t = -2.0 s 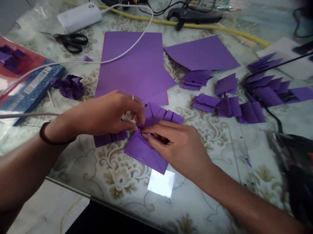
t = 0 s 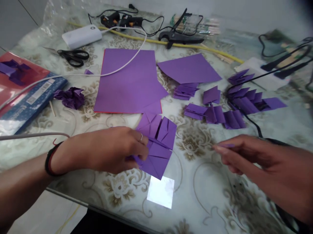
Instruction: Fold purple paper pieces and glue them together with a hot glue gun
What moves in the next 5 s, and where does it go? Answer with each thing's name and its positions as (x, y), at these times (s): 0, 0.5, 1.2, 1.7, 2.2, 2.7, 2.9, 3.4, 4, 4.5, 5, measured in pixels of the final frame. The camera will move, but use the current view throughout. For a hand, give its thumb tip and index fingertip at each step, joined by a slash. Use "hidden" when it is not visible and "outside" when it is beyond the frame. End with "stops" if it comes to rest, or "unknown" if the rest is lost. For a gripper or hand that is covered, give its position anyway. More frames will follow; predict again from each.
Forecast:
left hand: (137, 159)/(136, 165) (141, 161)/(137, 172) (136, 156)/(135, 164) (128, 155)/(131, 163) (130, 156)/(132, 164) (126, 157)/(130, 165) (124, 155)/(127, 164) (117, 155)/(123, 164) (113, 154)/(120, 163) (111, 154)/(118, 163) (106, 152)/(117, 165)

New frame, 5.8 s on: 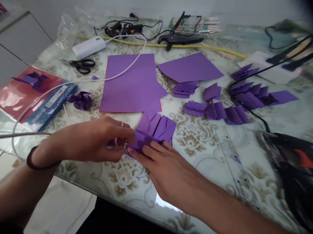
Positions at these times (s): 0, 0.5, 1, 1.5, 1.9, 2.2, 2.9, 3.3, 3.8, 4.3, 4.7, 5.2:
large folded purple paper panel: (150, 139) (151, 138) (150, 139) (150, 139) (151, 139) (149, 137) (149, 141) (149, 141) (148, 140) (175, 162) (173, 163) (172, 164)
small pleated purple paper piece: (113, 142) (113, 142) (113, 142) (113, 142) (113, 142) (113, 142) (113, 142) (104, 140) (109, 123) (166, 143) (163, 144) (161, 145)
small purple paper scrap: hidden hidden hidden hidden hidden (113, 146) (105, 110) stops
left hand: (122, 148)/(128, 151) (129, 150)/(127, 157) (125, 154)/(126, 161) (127, 153)/(128, 158) (123, 155)/(127, 160) (105, 147)/(108, 148) (108, 104)/(102, 110) (107, 142)/(114, 130) (116, 123)/(125, 114) (169, 136)/(169, 128) (163, 151)/(167, 134) (159, 154)/(169, 138)
right hand: (148, 168)/(128, 150) (146, 166)/(129, 149) (147, 165)/(129, 149) (144, 165)/(129, 149) (143, 166)/(129, 149) (145, 168)/(128, 149) (173, 150)/(168, 138) (212, 150)/(201, 154) (159, 156)/(150, 137) (186, 171)/(172, 159) (183, 169)/(170, 156) (178, 173)/(170, 156)

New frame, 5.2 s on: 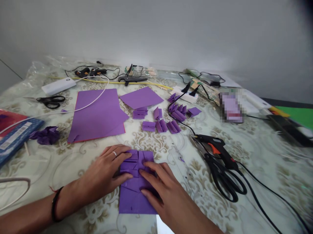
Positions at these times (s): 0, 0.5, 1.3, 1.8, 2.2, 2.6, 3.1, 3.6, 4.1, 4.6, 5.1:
small pleated purple paper piece: (129, 164) (130, 164) (128, 164) (114, 156) (104, 153) stops
black hot glue gun with red trigger: (218, 147) (218, 147) hidden hidden hidden (175, 154) (175, 156) (174, 157) (177, 158) (183, 160) (187, 161)
left hand: (128, 173)/(132, 156) (132, 173)/(135, 157) (126, 169)/(133, 154) (108, 161)/(119, 151) (125, 207)/(139, 177) (134, 214)/(143, 178) stops

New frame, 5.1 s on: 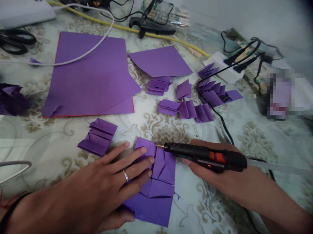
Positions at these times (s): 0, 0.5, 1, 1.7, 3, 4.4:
black hot glue gun with red trigger: (209, 157) (209, 160) (208, 162) (194, 182) (185, 183) (207, 192)
left hand: (138, 217)/(152, 175) (139, 217)/(152, 176) (138, 215)/(150, 175) (131, 209)/(128, 209) (131, 170)/(133, 160) (130, 170)/(140, 161)

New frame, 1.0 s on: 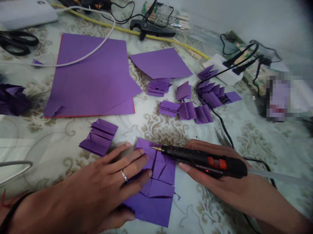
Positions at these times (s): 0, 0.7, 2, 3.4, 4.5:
black hot glue gun with red trigger: (207, 162) (194, 182) (185, 183) (207, 192) (187, 176)
left hand: (138, 215)/(150, 175) (131, 208)/(129, 209) (131, 170)/(133, 160) (130, 170)/(140, 161) (125, 209)/(136, 202)
right hand: (182, 164)/(182, 148) (170, 177)/(176, 187) (165, 178)/(172, 190) (192, 187)/(204, 201) (166, 172)/(177, 186)

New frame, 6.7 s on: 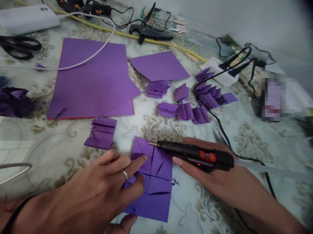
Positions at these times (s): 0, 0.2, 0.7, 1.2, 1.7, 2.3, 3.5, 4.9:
large folded purple paper panel: (150, 176) (150, 176) (150, 176) (150, 176) (149, 176) (149, 176) (149, 185) (149, 185)
small pleated purple paper piece: (101, 133) (101, 133) (101, 133) (101, 133) (101, 133) (101, 133) (101, 133) (169, 138)
black hot glue gun with red trigger: (199, 156) (203, 160) (202, 163) (202, 173) (201, 178) (198, 183) (233, 146) hidden
left hand: (137, 207)/(138, 190) (138, 205)/(140, 187) (137, 206)/(140, 187) (136, 203)/(141, 184) (132, 201)/(144, 185) (133, 202)/(142, 183) (103, 140)/(108, 119) (223, 137)/(212, 130)
right hand: (174, 155)/(182, 164) (179, 158)/(192, 170) (184, 160)/(197, 174) (184, 167)/(192, 182) (186, 177)/(192, 191) (184, 180)/(192, 194) (233, 149)/(232, 139) (208, 132)/(208, 130)

